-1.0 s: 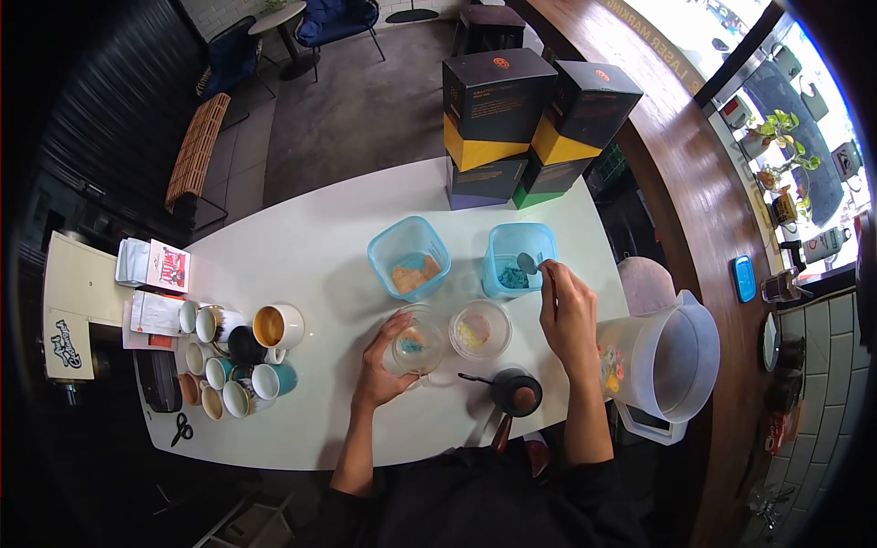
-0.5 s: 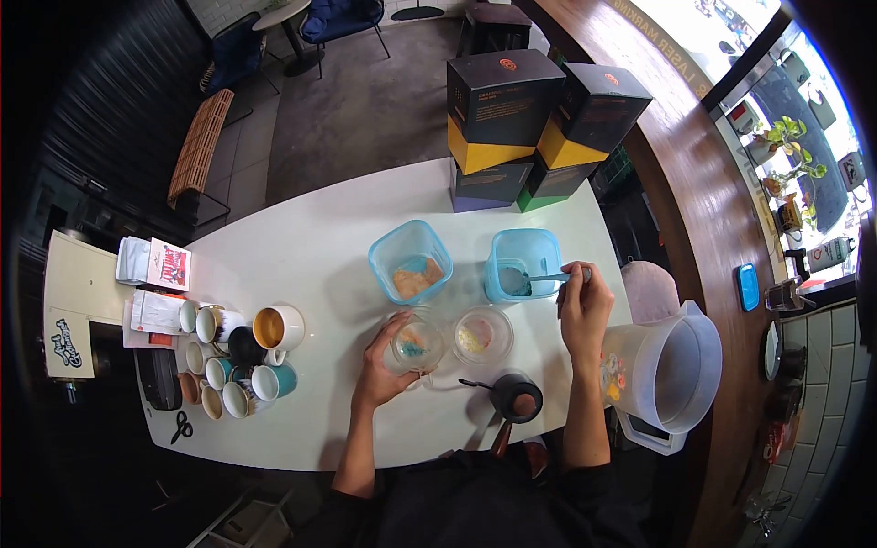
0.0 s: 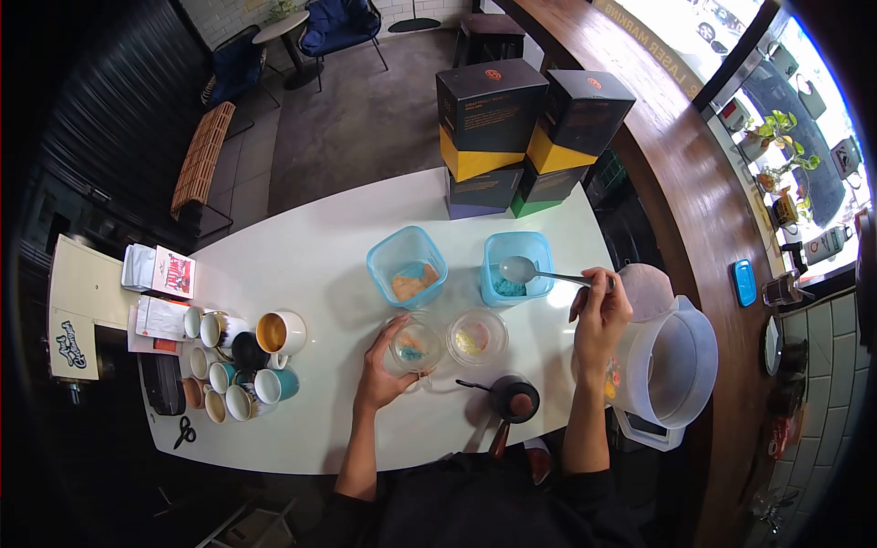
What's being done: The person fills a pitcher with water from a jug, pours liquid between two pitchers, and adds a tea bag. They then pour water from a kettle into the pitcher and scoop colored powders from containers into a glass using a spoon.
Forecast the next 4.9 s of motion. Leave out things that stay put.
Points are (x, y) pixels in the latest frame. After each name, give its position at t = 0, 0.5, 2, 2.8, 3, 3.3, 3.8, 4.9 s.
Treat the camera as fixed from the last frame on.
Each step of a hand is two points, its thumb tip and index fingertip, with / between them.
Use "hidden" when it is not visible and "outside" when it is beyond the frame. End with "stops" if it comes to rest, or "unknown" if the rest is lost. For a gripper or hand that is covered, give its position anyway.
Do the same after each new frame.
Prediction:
metal spoon: (545, 274) (535, 281) (541, 287) (520, 327) (494, 358) (479, 382) (460, 394) (562, 301)
small glass pitcher with handle: (414, 347) (413, 346) (415, 346) (402, 358) (402, 369) (409, 369) (412, 374) (386, 366)
left hand: (428, 369)/(408, 314) (429, 367)/(408, 312) (433, 368)/(406, 313) (425, 375)/(390, 322) (431, 387)/(390, 331) (436, 386)/(395, 333) (436, 390)/(401, 342) (403, 381)/(370, 340)
right hand: (599, 270)/(582, 273) (551, 264)/(546, 269) (607, 286)/(586, 288) (623, 332)/(591, 333) (594, 351)/(561, 356) (550, 388)/(532, 385) (506, 442)/(491, 442) (619, 328)/(602, 313)

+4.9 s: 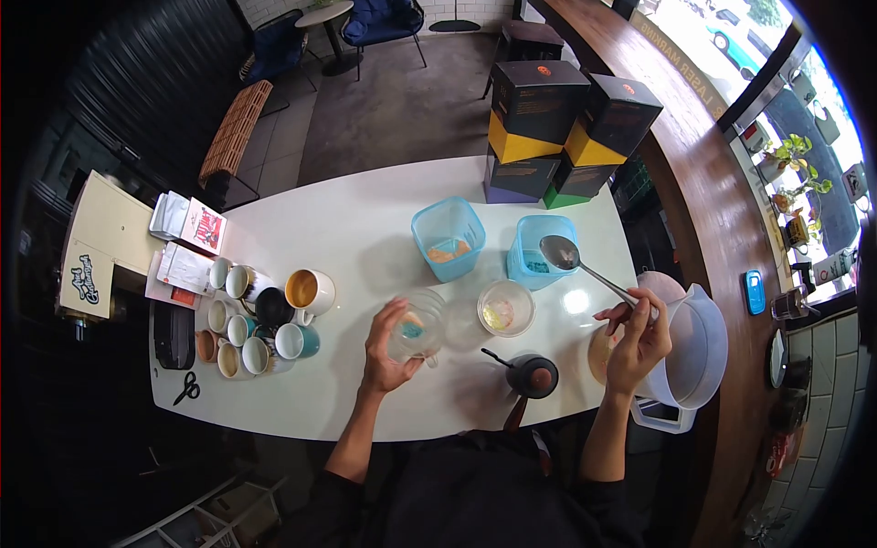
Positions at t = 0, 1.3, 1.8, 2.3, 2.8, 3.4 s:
metal spoon: (592, 273) (567, 257) (559, 256) (545, 264) stops
small glass pitcher with handle: (417, 326) (436, 314) (438, 311) (442, 317) (444, 329) (444, 327)
black kettle lid with wooden knob: (539, 378) (539, 378) (539, 378) (538, 374) (544, 371) (575, 377)
left hand: (429, 346)/(404, 300) (443, 337)/(425, 290) (449, 332)/(423, 283) (453, 339)/(429, 284) (451, 349)/(432, 291) (432, 371)/(415, 324)
right hand: (643, 296)/(628, 284) (588, 259)/(583, 249) (584, 255)/(582, 246) (538, 368)/(557, 343) (537, 382)/(555, 356) (574, 379)/(584, 372)

